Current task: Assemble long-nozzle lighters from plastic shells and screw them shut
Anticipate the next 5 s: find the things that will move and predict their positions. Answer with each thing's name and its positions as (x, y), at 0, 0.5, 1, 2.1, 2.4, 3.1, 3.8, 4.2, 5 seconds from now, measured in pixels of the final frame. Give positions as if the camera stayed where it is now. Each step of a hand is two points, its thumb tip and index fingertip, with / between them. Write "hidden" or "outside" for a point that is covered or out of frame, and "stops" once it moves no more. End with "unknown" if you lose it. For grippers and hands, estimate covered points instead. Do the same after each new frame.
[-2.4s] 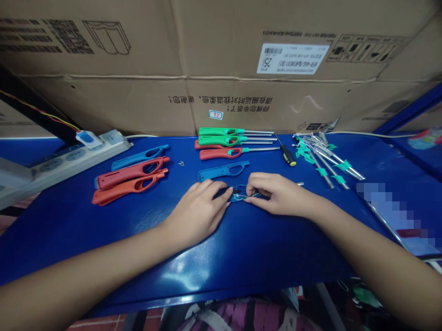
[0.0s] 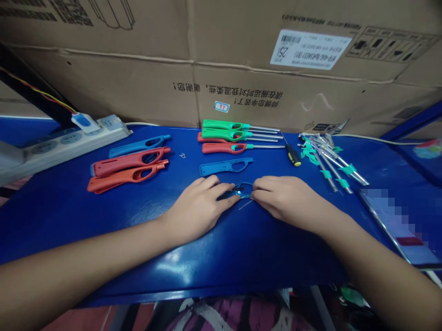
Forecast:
small green plastic trigger: hidden hidden (309, 147) (257, 176) (250, 188) (241, 191) (240, 192) stops
left hand: (227, 204)/(241, 198) (228, 205)/(241, 196) (226, 200)/(239, 196) (229, 199)/(242, 191) (230, 197)/(240, 187) (229, 199)/(239, 190) (226, 200)/(237, 189) (231, 196)/(236, 191) (230, 193)/(237, 186)
right hand: (257, 198)/(258, 202) (247, 203)/(255, 206) (304, 153)/(308, 155) (264, 179)/(263, 182) (257, 189)/(256, 191) (252, 194)/(251, 195) (247, 197)/(246, 189) (245, 198)/(237, 185) (269, 170)/(260, 165)

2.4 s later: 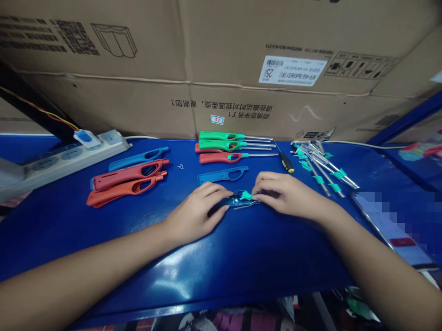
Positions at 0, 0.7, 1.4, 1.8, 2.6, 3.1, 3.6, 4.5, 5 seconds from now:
blue lighter body with metal nozzle: (240, 200) (236, 202) (236, 202) (236, 201) (238, 202) (237, 203) (239, 202) (239, 201) (232, 207)
small green plastic trigger: (247, 196) (238, 199) (237, 200) (236, 201) (235, 202) (234, 203) (235, 202) (236, 201) hidden
small clear gas tank with valve: hidden hidden hidden hidden hidden hidden hidden (306, 143) (233, 207)
left hand: (228, 206)/(237, 196) (226, 208)/(236, 199) (224, 209)/(234, 198) (229, 205)/(234, 199) (227, 202)/(234, 195) (223, 214)/(228, 205) (215, 214)/(225, 205) (224, 210)/(234, 194) (232, 214)/(243, 201)
right hand: (253, 197)/(252, 199) (248, 201)/(249, 203) (244, 205)/(243, 197) (243, 206)/(234, 194) (264, 178)/(256, 173) (261, 179)/(262, 171) (313, 157)/(317, 149) (295, 144)/(300, 140) (241, 216)/(237, 209)

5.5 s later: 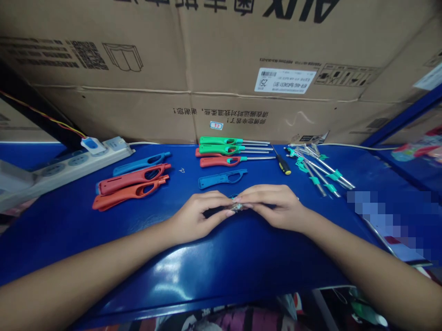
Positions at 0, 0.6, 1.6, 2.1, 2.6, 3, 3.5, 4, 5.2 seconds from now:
small clear gas tank with valve: (236, 206) (226, 193) (225, 199) (224, 200) (224, 200) (224, 201) (224, 201) (224, 201) (210, 204)
left hand: (233, 214)/(243, 209) (228, 200)/(228, 195) (228, 203)/(229, 198) (228, 204)/(229, 201) (228, 204)/(229, 200) (230, 206)/(232, 201) (229, 206)/(233, 201) (229, 205)/(232, 202) (210, 207)/(214, 204)
right hand: (248, 205)/(236, 205) (238, 212)/(237, 214) (242, 201)/(244, 205) (240, 202)/(242, 203) (241, 200)/(242, 202) (241, 202)/(241, 203) (238, 201)/(240, 203) (237, 200)/(241, 199) (236, 218)/(221, 202)

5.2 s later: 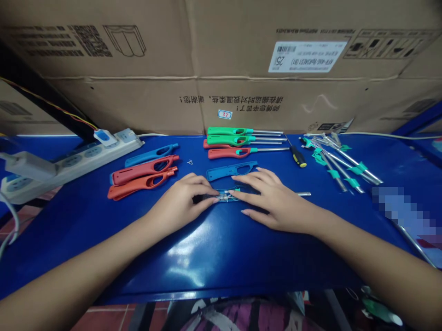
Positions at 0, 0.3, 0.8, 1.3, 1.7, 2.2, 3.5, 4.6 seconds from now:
blue plastic half shell cover: (232, 170) (232, 170) (232, 170) (232, 170) (232, 170) (232, 170) (237, 190) (235, 196)
small green plastic trigger: (238, 191) (237, 192) (238, 192) (240, 191) (240, 192) (242, 194) (257, 186) hidden
left hand: (219, 199)/(222, 197) (220, 200)/(224, 197) (217, 197)/(219, 191) (217, 204)/(237, 196) (212, 207)/(241, 198) (213, 209)/(242, 200) (220, 204)/(227, 188) (224, 208)/(226, 200)
right hand: (245, 211)/(230, 195) (244, 214)/(226, 197) (275, 183)/(270, 183) (253, 194)/(254, 195) (252, 195)/(250, 198) (257, 193)/(254, 197) (251, 197)/(244, 181) (252, 200)/(246, 195)

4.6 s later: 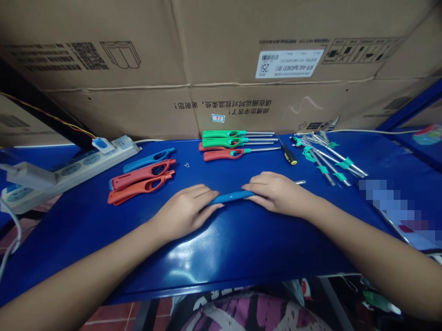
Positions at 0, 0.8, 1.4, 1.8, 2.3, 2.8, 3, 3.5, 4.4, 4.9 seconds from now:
blue lighter body with metal nozzle: (235, 197) (231, 207) (229, 187) (226, 194) (231, 196) (239, 195) (240, 195) (228, 201) (247, 202) (251, 206)
blue plastic half shell cover: (231, 195) (226, 206) (222, 187) (218, 194) (223, 196) (229, 193) (232, 194) (225, 200) (240, 202) (245, 207)
small green plastic trigger: hidden hidden hidden hidden hidden (240, 195) (242, 195) (245, 197) (251, 200) (258, 201)
black and yellow screwdriver: (287, 153) (287, 153) (287, 153) (287, 153) (287, 153) (286, 152) (291, 144) (198, 179) (221, 160) (228, 168)
left hand: (221, 207)/(223, 199) (225, 214)/(219, 206) (213, 200)/(209, 193) (217, 204)/(214, 201) (219, 209)/(214, 197) (215, 201)/(221, 188) (214, 202)/(221, 190) (219, 211)/(223, 198) (226, 219)/(231, 199) (228, 235)/(241, 210)
right hand: (247, 197)/(241, 193) (242, 211)/(231, 203) (264, 180)/(259, 179) (254, 190)/(248, 188) (253, 194)/(253, 195) (282, 158)/(291, 150) (292, 147)/(292, 142) (220, 178)/(213, 170) (250, 138)/(252, 153) (249, 147)/(245, 156)

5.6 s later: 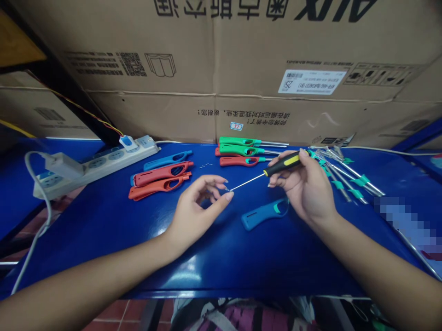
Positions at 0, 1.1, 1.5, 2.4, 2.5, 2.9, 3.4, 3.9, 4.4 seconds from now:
blue lighter body with metal nozzle: (271, 212) (271, 212) (263, 214) (264, 215) (264, 215) (263, 214) (262, 216) (264, 216) (266, 212)
black and yellow screwdriver: (273, 170) (279, 184) (282, 194) (286, 190) (287, 189) (288, 195) (290, 198) (290, 196) (289, 183)
tiny silver screw: (229, 190) (235, 213) (243, 228) hidden hidden hidden hidden hidden hidden
left hand: (231, 195)/(226, 185) (240, 218)/(240, 217) (247, 235)/(247, 237) (250, 236)/(258, 212) (249, 234)/(258, 212) (250, 232)/(258, 211) (249, 232)/(258, 213) (257, 229)/(261, 217) (257, 225)/(257, 214)
right hand: (298, 148)/(281, 158) (296, 158)/(283, 170) (283, 183)/(274, 185) (270, 193)/(274, 163) (271, 194)/(275, 164) (269, 203)/(272, 172) (267, 206)/(269, 175) (264, 204)/(260, 171) (264, 194)/(267, 161)

